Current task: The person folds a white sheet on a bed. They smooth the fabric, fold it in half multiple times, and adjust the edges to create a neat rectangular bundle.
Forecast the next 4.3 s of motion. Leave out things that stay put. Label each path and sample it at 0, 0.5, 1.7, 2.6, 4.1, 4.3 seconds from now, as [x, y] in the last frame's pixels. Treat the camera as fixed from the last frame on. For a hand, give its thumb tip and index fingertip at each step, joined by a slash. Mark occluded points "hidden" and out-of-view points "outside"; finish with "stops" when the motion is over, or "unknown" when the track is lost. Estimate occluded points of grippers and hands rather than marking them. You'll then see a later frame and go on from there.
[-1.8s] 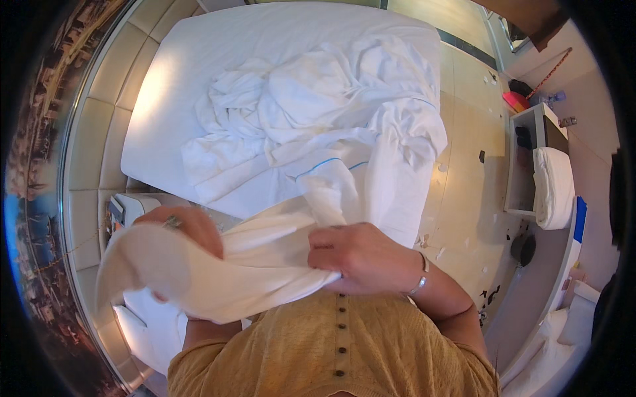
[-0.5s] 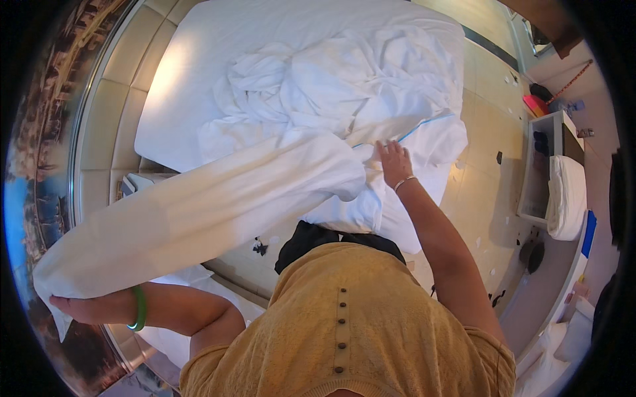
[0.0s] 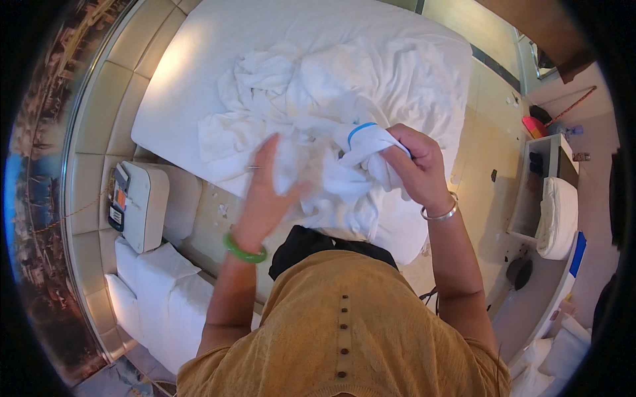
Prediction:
white sheet with blue stripe and logo: [323, 134] [340, 138] [322, 155] [340, 136] [348, 129] [349, 135]
left hand: [296, 183]/[279, 139] [265, 162]/[266, 147] [306, 225]/[310, 215] [344, 224]/[341, 205] [352, 260]/[354, 251] [320, 224]/[316, 220]
right hand: [381, 151]/[376, 142] [446, 147]/[454, 163] [356, 220]/[355, 216] [339, 208]/[339, 205] [423, 155]/[404, 146] [453, 142]/[444, 137]

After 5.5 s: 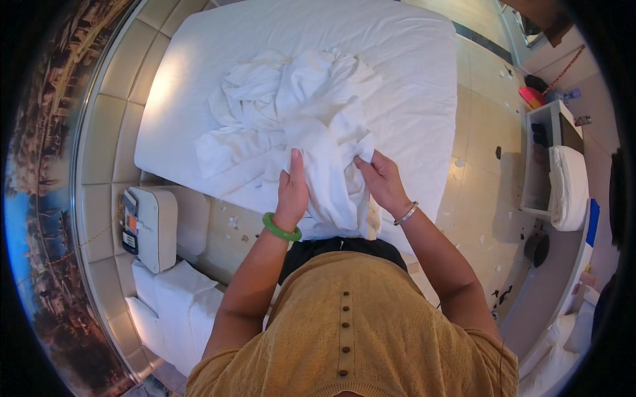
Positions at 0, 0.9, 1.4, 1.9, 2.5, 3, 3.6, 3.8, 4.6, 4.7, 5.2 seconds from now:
white sheet with blue stripe and logo: [303, 134] [302, 140] [298, 141] [298, 139] [301, 138] [301, 139] [286, 148] [280, 152] [239, 178] [262, 153] [267, 193]
left hand: [298, 148]/[307, 151] [355, 205]/[361, 192] [301, 239]/[298, 227] [315, 171]/[318, 166] [307, 152]/[314, 151] [347, 194]/[339, 167] [163, 126]/[159, 120] [115, 144]/[119, 133] [96, 287]/[75, 298] [119, 234]/[88, 254] [94, 250]/[97, 234]
right hand: [358, 159]/[355, 161] [401, 145]/[391, 140] [378, 179]/[381, 178] [325, 213]/[324, 215] [355, 145]/[344, 147] [346, 172]/[339, 177] [360, 188]/[364, 177] [331, 235]/[329, 222] [386, 101]/[385, 89] [471, 49]/[470, 36] [410, 227]/[406, 180]

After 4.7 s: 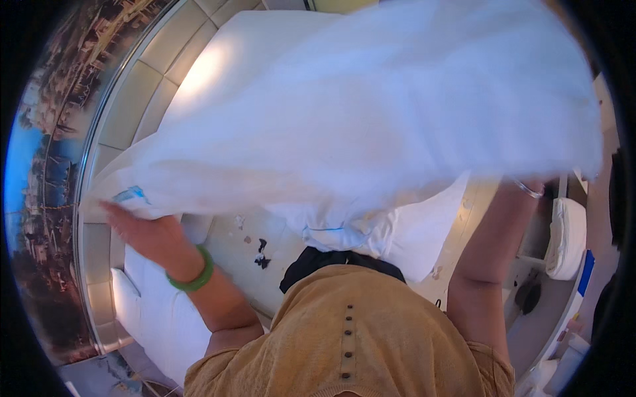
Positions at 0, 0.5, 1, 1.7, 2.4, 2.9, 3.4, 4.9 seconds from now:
white sheet with blue stripe and logo: [338, 139] [331, 175] [355, 159] [362, 169] [357, 154] [359, 159] [332, 170] [315, 153]
left hand: [151, 185]/[107, 196] [129, 184]/[139, 169] [423, 264]/[432, 237] [342, 278]/[315, 263] [359, 191]/[357, 181] [345, 162]/[349, 164] [250, 245]/[262, 244] [342, 231]/[350, 227]
right hand: [500, 97]/[500, 86] [431, 238]/[431, 198] [422, 278]/[417, 254] [467, 192]/[458, 192] [352, 215]/[346, 211] [350, 254]/[345, 246] [523, 154]/[515, 151] [355, 179]/[358, 182]

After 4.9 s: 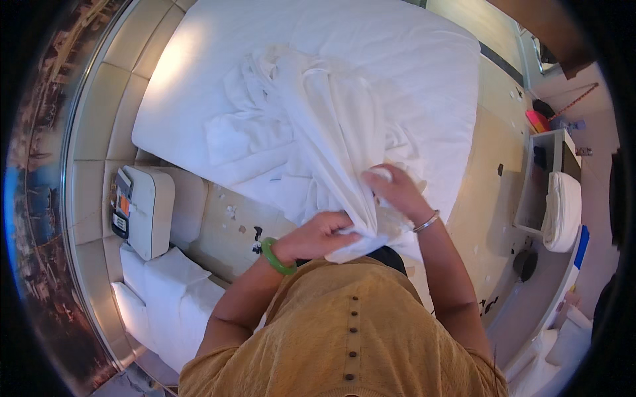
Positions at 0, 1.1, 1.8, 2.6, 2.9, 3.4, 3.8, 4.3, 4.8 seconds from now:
white sheet with blue stripe and logo: [318, 149] [330, 147] [316, 156] [327, 157] [329, 155] [333, 153] [333, 150] stops
left hand: [358, 238]/[366, 231] [340, 221]/[347, 211] outside [435, 294]/[427, 293] [353, 205]/[353, 179] [350, 216]/[345, 204] [343, 220]/[340, 211] stops
right hand: [366, 176]/[367, 176] [381, 189]/[387, 180] [361, 222]/[365, 224] [367, 218]/[363, 214] [370, 237]/[376, 235] [394, 226]/[398, 220] [385, 205]/[393, 210] [376, 217]/[380, 217] [373, 228]/[381, 224]

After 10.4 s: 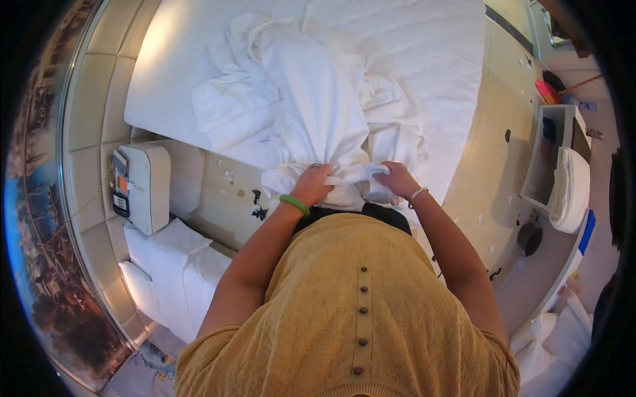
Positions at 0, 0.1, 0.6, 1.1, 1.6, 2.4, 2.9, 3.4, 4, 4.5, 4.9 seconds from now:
white sheet with blue stripe and logo: [313, 109] [315, 108] [310, 108] [308, 110] [310, 109] [310, 108] [314, 111] [275, 126] [211, 165] [214, 157] [220, 137]
left hand: [331, 186]/[328, 176] [334, 185]/[331, 174] [349, 180]/[348, 174] [343, 159]/[338, 169] [341, 148]/[344, 155] [339, 148]/[346, 156] [300, 143]/[313, 143] [216, 181]/[226, 170] [128, 230]/[130, 221] [164, 281]/[179, 281] [161, 242]/[174, 238]
right hand: [376, 175]/[376, 171] [375, 173]/[373, 171] [361, 182]/[358, 173] [365, 161]/[368, 153] [345, 178]/[350, 178] [365, 149]/[363, 145] [346, 164]/[350, 157] [302, 196]/[304, 184] [301, 187]/[302, 179] [265, 107]/[251, 79] [398, 25]/[376, 9]

